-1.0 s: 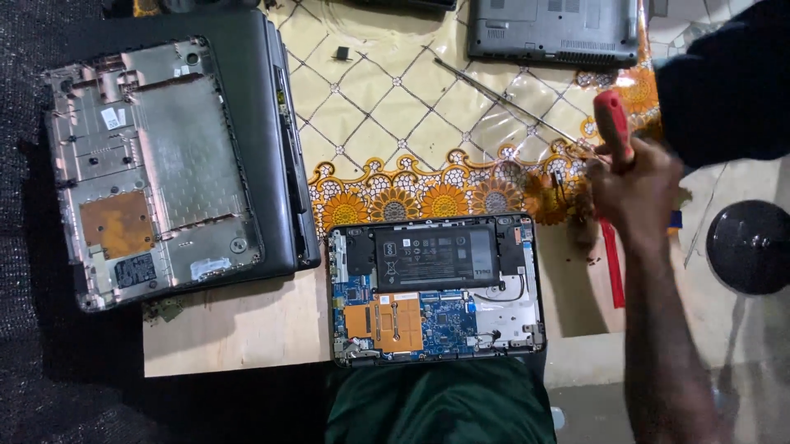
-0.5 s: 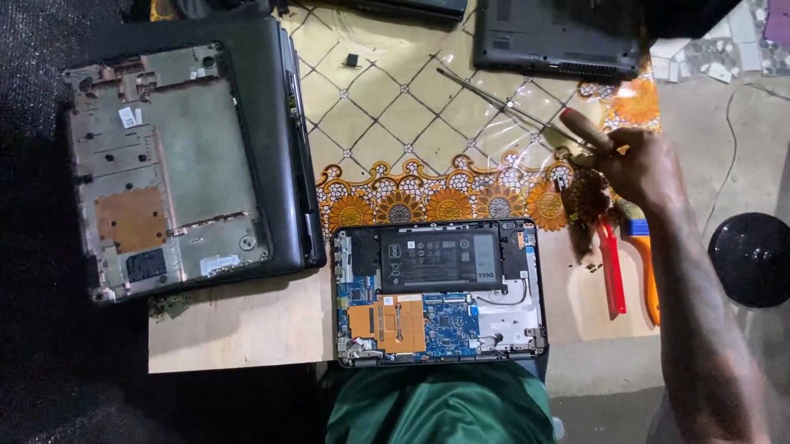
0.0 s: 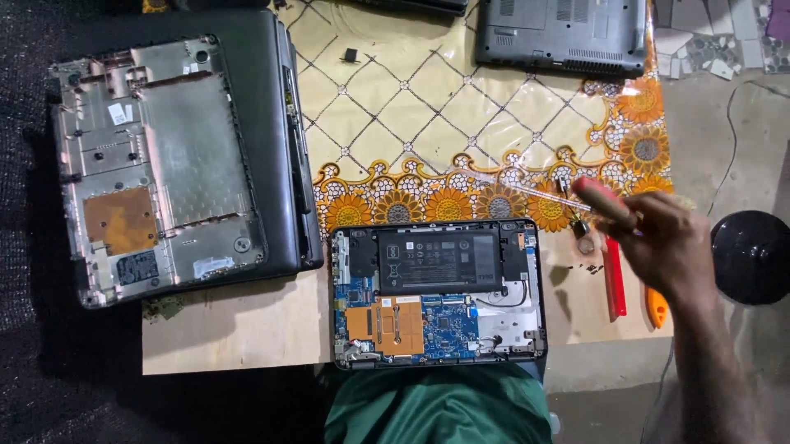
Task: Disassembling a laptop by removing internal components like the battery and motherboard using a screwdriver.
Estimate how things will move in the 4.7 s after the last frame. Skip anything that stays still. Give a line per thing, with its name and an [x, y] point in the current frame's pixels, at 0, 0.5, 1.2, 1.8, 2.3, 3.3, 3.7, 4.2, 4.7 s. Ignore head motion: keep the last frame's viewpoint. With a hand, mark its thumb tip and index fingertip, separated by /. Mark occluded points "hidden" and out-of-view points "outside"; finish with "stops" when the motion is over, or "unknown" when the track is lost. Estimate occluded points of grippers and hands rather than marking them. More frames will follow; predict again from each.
screwdrivers (red-handled and long-shafted): [592, 205] [582, 233] [584, 228] [580, 229] [576, 226] [579, 245] [582, 242] [590, 163] [574, 137]
left hand: [368, 434]/outside [460, 312]/[467, 309] stops
right hand: [606, 227]/[618, 202] [609, 248]/[606, 234] [603, 248]/[610, 224] [602, 249]/[607, 230] [589, 247]/[600, 227] [607, 267]/[604, 251] [607, 264]/[608, 254] [609, 182]/[620, 168] [604, 154]/[602, 136]

